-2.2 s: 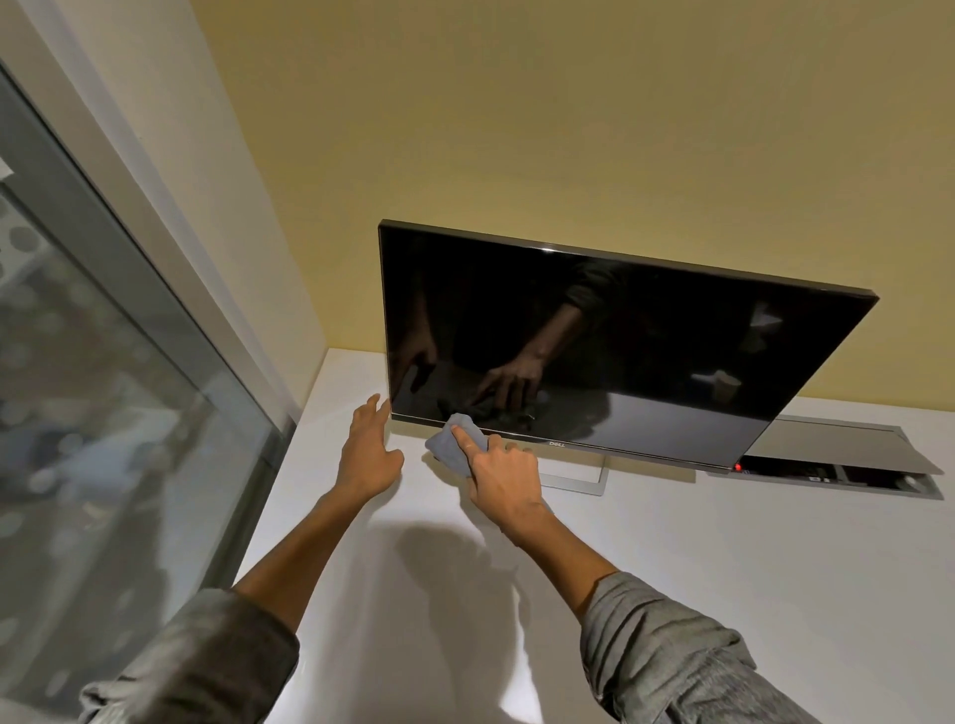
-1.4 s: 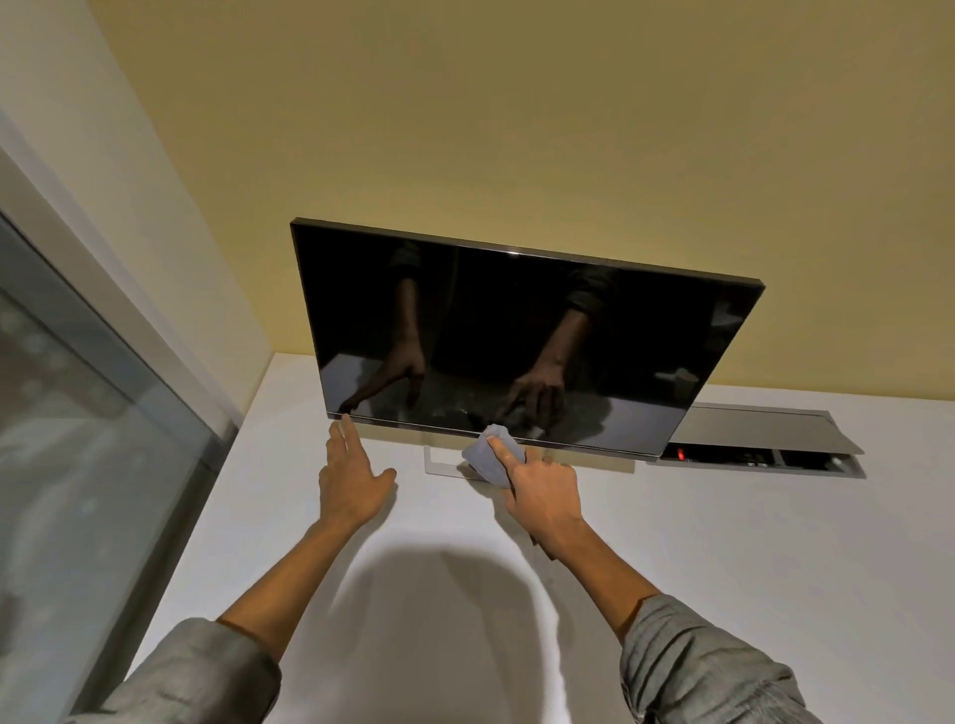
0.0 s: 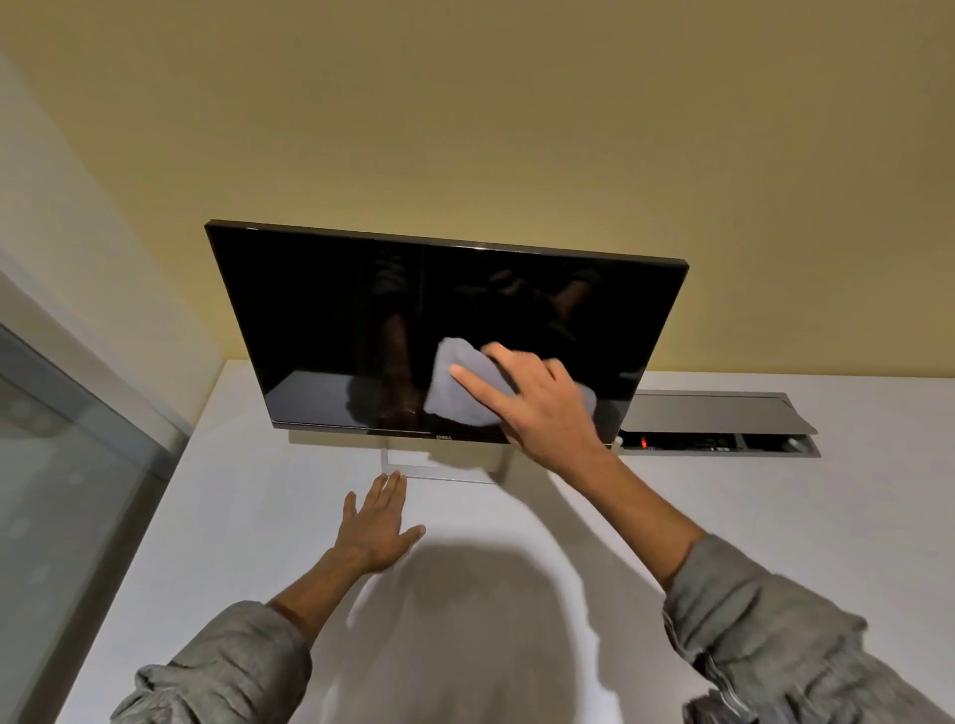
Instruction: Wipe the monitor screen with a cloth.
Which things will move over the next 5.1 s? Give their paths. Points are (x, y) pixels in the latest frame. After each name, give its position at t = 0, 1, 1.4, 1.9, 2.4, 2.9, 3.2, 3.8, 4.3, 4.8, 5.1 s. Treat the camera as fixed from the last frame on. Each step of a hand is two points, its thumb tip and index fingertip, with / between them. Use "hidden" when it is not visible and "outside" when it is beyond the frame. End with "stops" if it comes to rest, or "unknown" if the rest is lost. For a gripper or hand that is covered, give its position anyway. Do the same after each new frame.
gray and blue cloth: (485, 388) (555, 407) (494, 375) (374, 382) (524, 402) (330, 256) (287, 293) (415, 421) (414, 289) (500, 427) (497, 319)
left hand: (421, 521)/(400, 474) (422, 522)/(399, 476) (417, 516)/(395, 470) (415, 513)/(392, 470) (406, 517)/(382, 476) (405, 511)/(385, 474) (402, 516)/(379, 470) (403, 522)/(380, 474) (407, 521)/(387, 473) stops
right hand: (505, 386)/(466, 356) (538, 432)/(490, 423) (483, 386)/(433, 375) (353, 416)/(322, 414) (520, 428)/(477, 421) (343, 257)/(283, 232) (273, 302)/(219, 272) (388, 438)/(361, 433) (408, 295)/(360, 271) (501, 441)/(452, 432) (508, 311)/(448, 294)

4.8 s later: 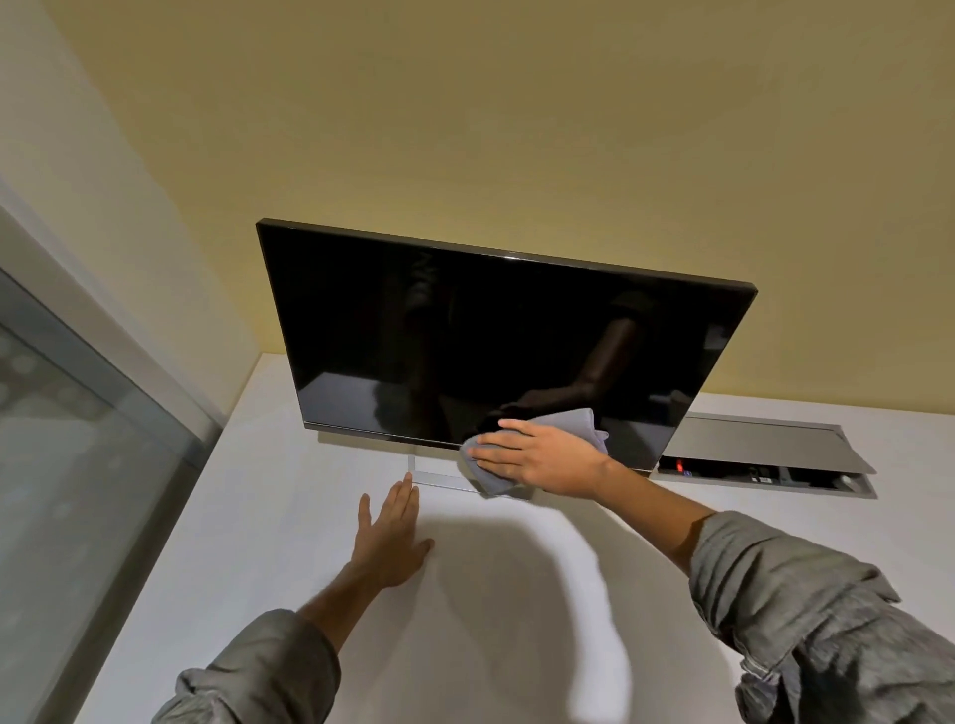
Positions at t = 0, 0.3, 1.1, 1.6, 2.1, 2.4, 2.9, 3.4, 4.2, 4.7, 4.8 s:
gray and blue cloth: (534, 445) (544, 339) (645, 470) (708, 344) (660, 494) (604, 542) (554, 575) (523, 562) (506, 570) (485, 547) (484, 547)
left hand: (435, 532)/(415, 481) (434, 531)/(420, 478) (434, 535)/(416, 481) (435, 535)/(416, 480) (450, 547)/(431, 501) (561, 538)/(546, 516) (566, 516)/(573, 520) (509, 504)/(522, 509) (493, 508)/(509, 501) (467, 498)/(471, 505) (459, 490)/(463, 499)
right hand: (534, 460)/(484, 447) (556, 331)/(494, 310) (648, 477)/(587, 460) (732, 364)/(697, 313) (672, 524)/(633, 463) (602, 505)/(607, 481) (556, 530)/(544, 508) (552, 529)/(542, 511) (471, 598)/(520, 503) (483, 557)/(478, 512) (479, 539)/(468, 525)

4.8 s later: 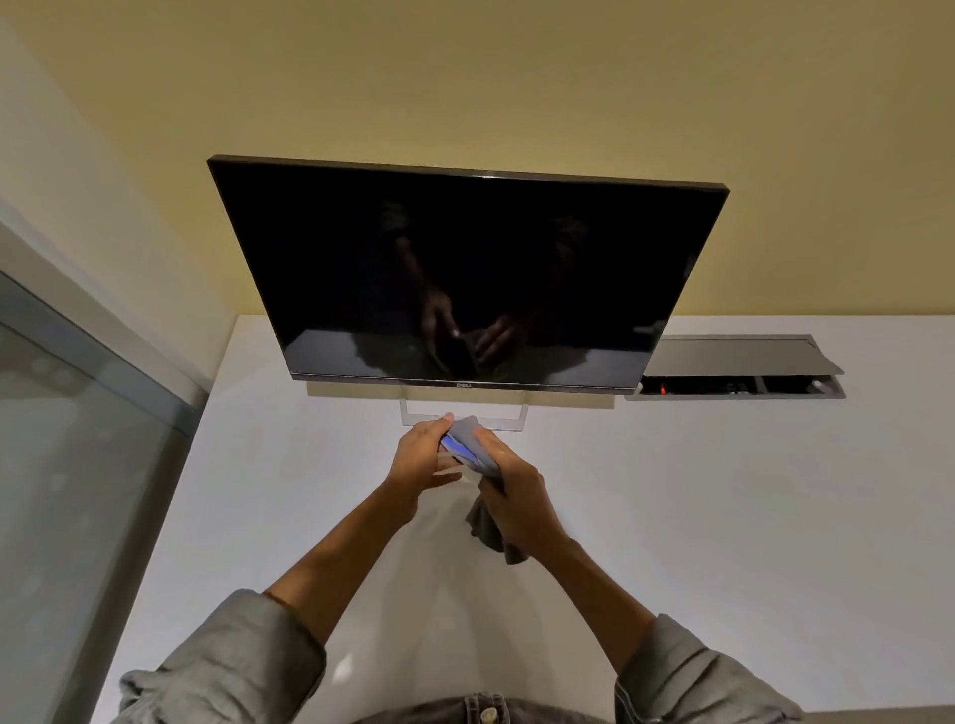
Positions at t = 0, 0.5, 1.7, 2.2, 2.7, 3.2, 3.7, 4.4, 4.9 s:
gray and blue cloth: (480, 470) (449, 461) (471, 442) (533, 434) (517, 436) (516, 437) (470, 433) (418, 431) (494, 454)
left hand: (451, 421)/(456, 430) (417, 457)/(390, 413) stops
right hand: (475, 462)/(463, 452) (460, 479)/(451, 440) (480, 474)/(468, 419) (535, 436)/(546, 409) (522, 458)/(523, 412) (523, 437)/(530, 401) (473, 446)/(468, 408) (414, 446)/(407, 403) (496, 481)/(484, 428)

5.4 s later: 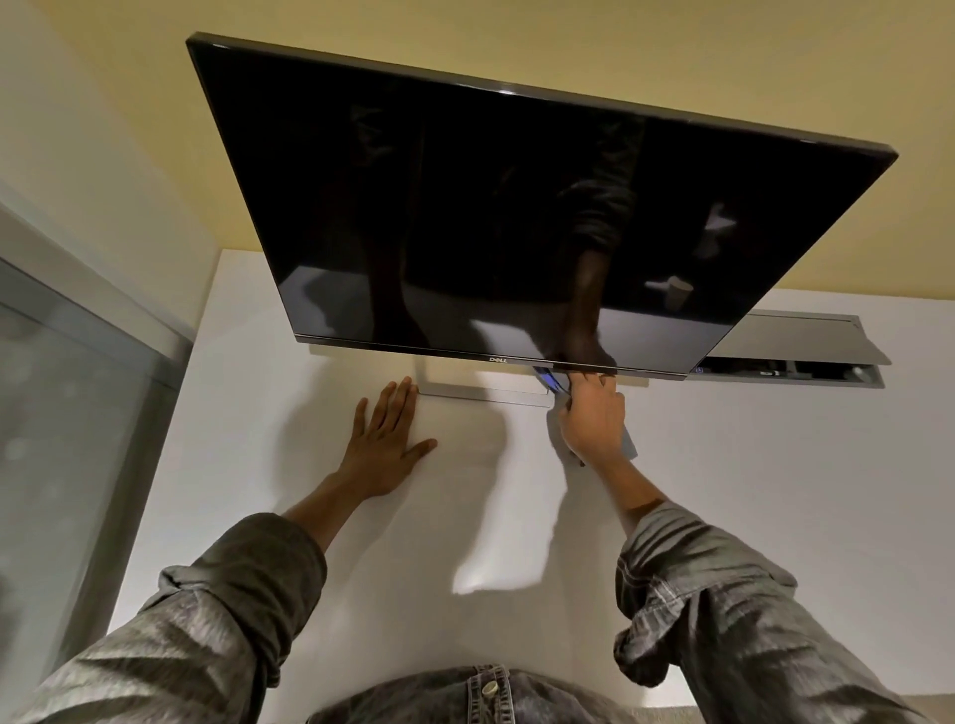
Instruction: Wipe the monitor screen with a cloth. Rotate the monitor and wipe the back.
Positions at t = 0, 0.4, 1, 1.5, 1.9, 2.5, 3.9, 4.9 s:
black Dell monitor: (513, 231) (513, 231) (513, 231) (513, 231) (513, 231) (513, 231) (513, 231) (516, 257)
gray and blue cloth: (571, 406) (555, 417) (581, 460) (615, 483) (662, 466) (700, 456) (730, 472) (730, 472)
left hand: (432, 438)/(408, 383) (433, 439)/(408, 384) (541, 475)/(515, 433) (667, 457)/(663, 465) (697, 468)/(695, 479) (729, 503)/(707, 482) (766, 249)/(823, 108) (722, 230)/(753, 113)
right hand: (568, 401)/(570, 379) (559, 429)/(561, 383) (584, 457)/(586, 428) (682, 471)/(658, 456) (757, 470)/(730, 460) (770, 518)/(773, 470) (839, 270)/(920, 224) (778, 295)/(851, 245)

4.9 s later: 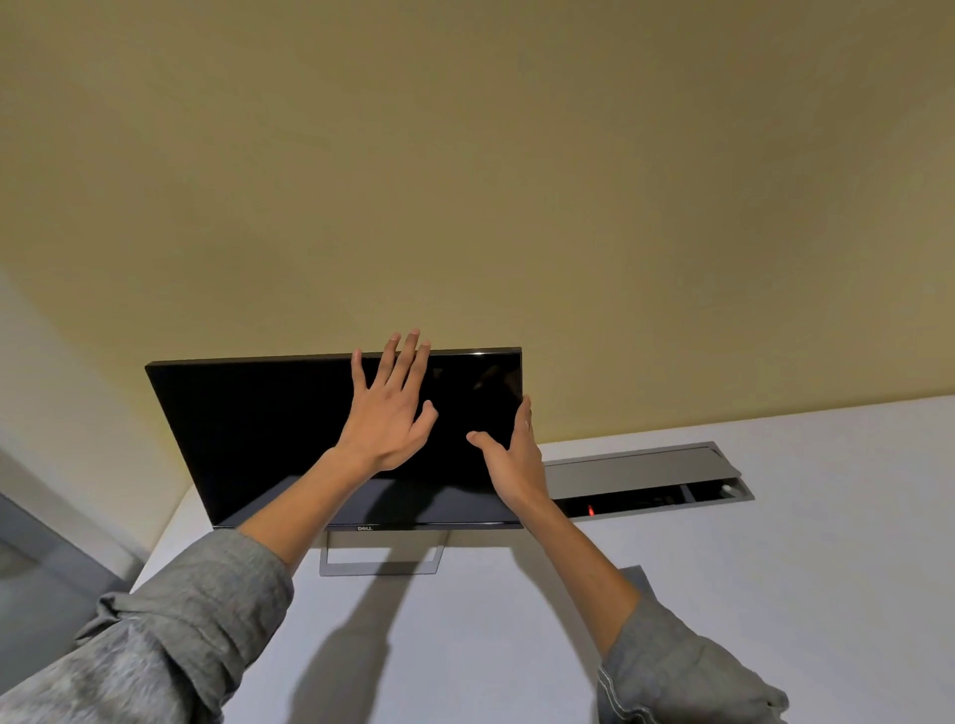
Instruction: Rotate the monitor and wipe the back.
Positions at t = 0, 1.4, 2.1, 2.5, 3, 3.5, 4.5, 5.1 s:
black Dell monitor: (355, 443) (320, 488) (303, 536) (297, 519) (296, 523) (250, 552) (236, 571) (236, 571)
left hand: (429, 401)/(421, 342) (296, 540)/(327, 431) (313, 630)/(292, 518) outside/(341, 643) (418, 697)/(326, 635) outside outside/(394, 702) outside
right hand: (470, 431)/(527, 393) outside/(411, 605) outside/(403, 614) (396, 527)/(317, 481) (371, 523)/(281, 485) (275, 605)/(159, 561) (455, 673)/(428, 608) (628, 686)/(628, 623)

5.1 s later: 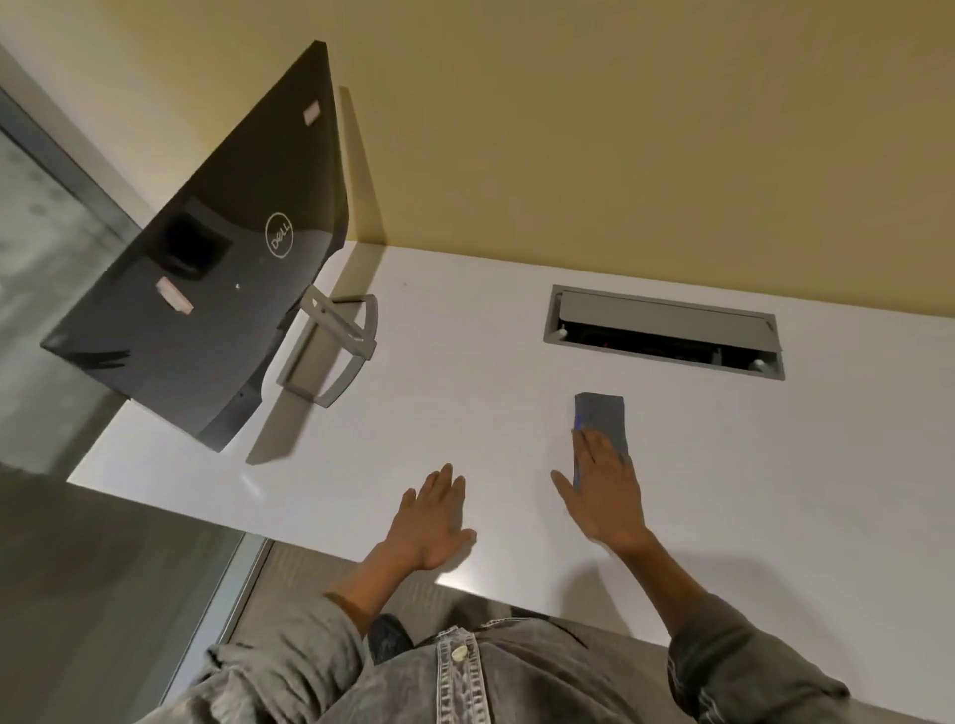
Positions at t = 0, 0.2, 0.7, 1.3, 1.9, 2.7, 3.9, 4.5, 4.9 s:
black Dell monitor: (227, 266) (227, 266) (227, 266) (227, 266) (227, 266) (220, 234) (240, 259) (244, 265) (244, 270)
gray and blue cloth: (600, 440) (601, 454) (584, 448) (498, 410) (288, 427) (242, 263) (315, 291) (320, 125) (339, 219)
left hand: (473, 527)/(460, 474) (477, 523)/(462, 478) (485, 488)/(470, 440) (489, 414)/(484, 363) (159, 299)/(166, 241) (134, 302)/(143, 215) (238, 190)/(228, 122) (258, 151)/(256, 89) (277, 145)/(275, 75)
right hand: (556, 471)/(582, 432) (577, 444)/(614, 408) (585, 427)/(590, 397) (488, 375)/(466, 369) (281, 396)/(302, 347) (222, 274)/(266, 261) (317, 269)/(336, 259) (311, 129)/(315, 140) (337, 195)/(338, 200)

